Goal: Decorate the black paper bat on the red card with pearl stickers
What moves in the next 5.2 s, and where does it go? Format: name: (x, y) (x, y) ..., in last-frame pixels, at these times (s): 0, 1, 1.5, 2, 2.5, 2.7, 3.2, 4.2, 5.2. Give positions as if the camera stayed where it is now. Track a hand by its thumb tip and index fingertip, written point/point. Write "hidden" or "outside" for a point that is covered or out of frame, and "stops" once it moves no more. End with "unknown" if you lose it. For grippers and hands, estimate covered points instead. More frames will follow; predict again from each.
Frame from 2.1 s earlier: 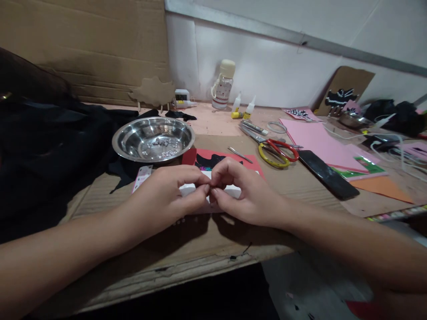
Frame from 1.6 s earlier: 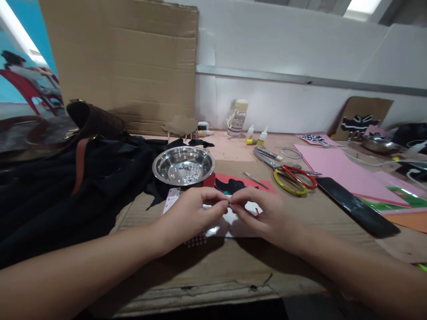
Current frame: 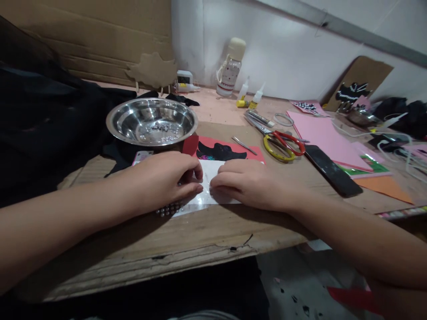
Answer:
small pearl sticker piece: hidden hidden hidden hidden (205, 155) (209, 160) (214, 159) (209, 166) (210, 166)
left hand: (200, 187)/(197, 183) (161, 132)/(172, 123) (162, 128)/(159, 132) (163, 113)/(166, 119) (210, 162)/(212, 154) (215, 169)/(218, 160) (220, 168)/(222, 159) (216, 171)/(216, 154) (215, 173)/(217, 157)
right hand: (218, 187)/(215, 194) (213, 183)/(207, 186) (214, 186)/(209, 189) (216, 186)/(209, 189) (223, 162)/(213, 160) (222, 163)/(216, 159) (213, 163)/(217, 164) (214, 166)/(205, 170) (214, 168)/(209, 167)

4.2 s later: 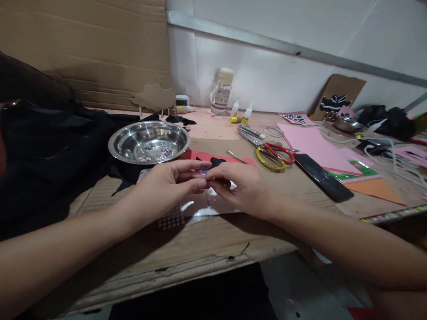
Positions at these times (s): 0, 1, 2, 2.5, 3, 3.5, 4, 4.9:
left hand: (211, 184)/(212, 168) (210, 186)/(212, 172) (202, 189)/(211, 172) (204, 187)/(213, 162) (207, 182)/(209, 160) (211, 186)/(213, 167) (207, 170)/(205, 169) (176, 144)/(174, 146)
right hand: (209, 180)/(202, 184) (209, 182)/(205, 181) (203, 184)/(196, 184) (206, 183)/(196, 183) (208, 180)/(201, 182) (214, 182)/(207, 182) (212, 177)/(211, 179) (213, 177)/(213, 179)

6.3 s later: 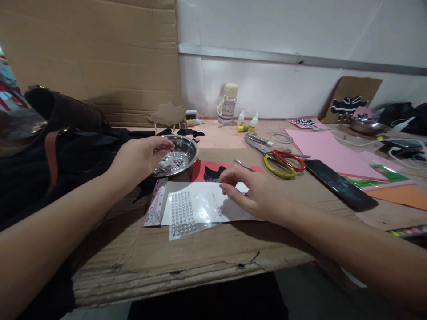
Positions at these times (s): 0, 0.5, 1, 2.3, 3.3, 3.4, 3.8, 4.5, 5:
left hand: (169, 151)/(172, 151) (170, 149)/(173, 148) (177, 150)/(179, 147) (210, 194)/(217, 177) (208, 194)/(218, 178) (208, 195)/(218, 179) (209, 197)/(219, 180) (213, 194)/(221, 174) (209, 194)/(223, 175)
right hand: (221, 186)/(219, 187) (221, 187)/(218, 186) (220, 188)/(217, 186) (216, 194)/(218, 195) (215, 196)/(214, 195) (214, 196)/(214, 195) (214, 196)/(214, 194) (214, 192)/(212, 192) (214, 194)/(212, 196)

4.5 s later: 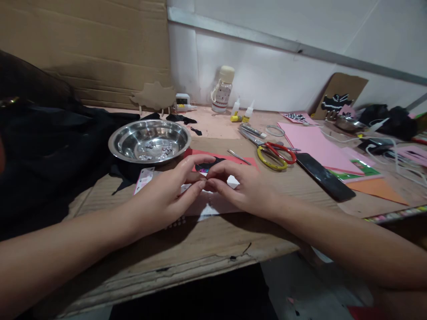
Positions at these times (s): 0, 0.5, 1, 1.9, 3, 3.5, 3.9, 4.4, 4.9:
left hand: (206, 185)/(216, 164) (202, 185)/(217, 164) (207, 182)/(216, 163) (202, 186)/(214, 161) (206, 179)/(210, 159) (208, 179)/(205, 176) (207, 182)/(206, 184) (204, 183)/(204, 186) (203, 185)/(205, 188)

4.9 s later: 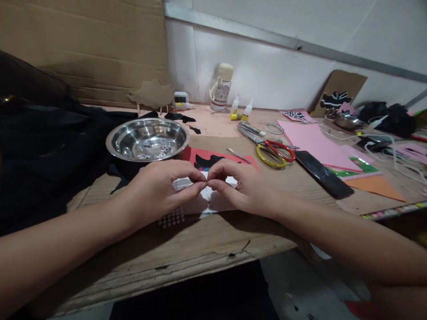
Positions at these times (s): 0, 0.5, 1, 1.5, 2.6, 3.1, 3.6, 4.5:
left hand: (202, 184)/(204, 186) (200, 182)/(204, 187) (199, 185)/(203, 189) (201, 184)/(206, 189) (199, 185)/(201, 194) (198, 186)/(200, 196) (203, 179)/(206, 188) (197, 188)/(198, 187)
right hand: (208, 183)/(207, 185) (208, 184)/(207, 186) (206, 185)/(207, 186) (207, 183)/(207, 183) (206, 187)/(205, 188) (206, 188)/(205, 189) (208, 179)/(206, 180) (207, 191)/(206, 197)

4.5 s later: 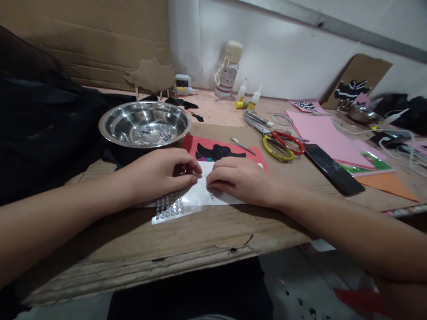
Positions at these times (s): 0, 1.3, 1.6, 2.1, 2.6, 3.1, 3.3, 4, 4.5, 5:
round steel bowl: (145, 125) (140, 107) (145, 106) (152, 93) stops
left hand: (198, 178)/(200, 177) (185, 141)/(188, 141) (173, 132)/(172, 138) (174, 127)/(175, 128) (189, 146)/(191, 135) (184, 140)/(188, 135) (182, 141)/(188, 136) (188, 146)/(191, 128) (188, 143)/(190, 138) (182, 121)/(191, 136)
right hand: (209, 182)/(208, 188) (215, 177)/(209, 180) (216, 171)/(210, 174) (216, 173)/(209, 175) (215, 176)/(210, 179) (216, 177)/(210, 179) (216, 176)/(209, 178) (217, 178)/(210, 182) stops

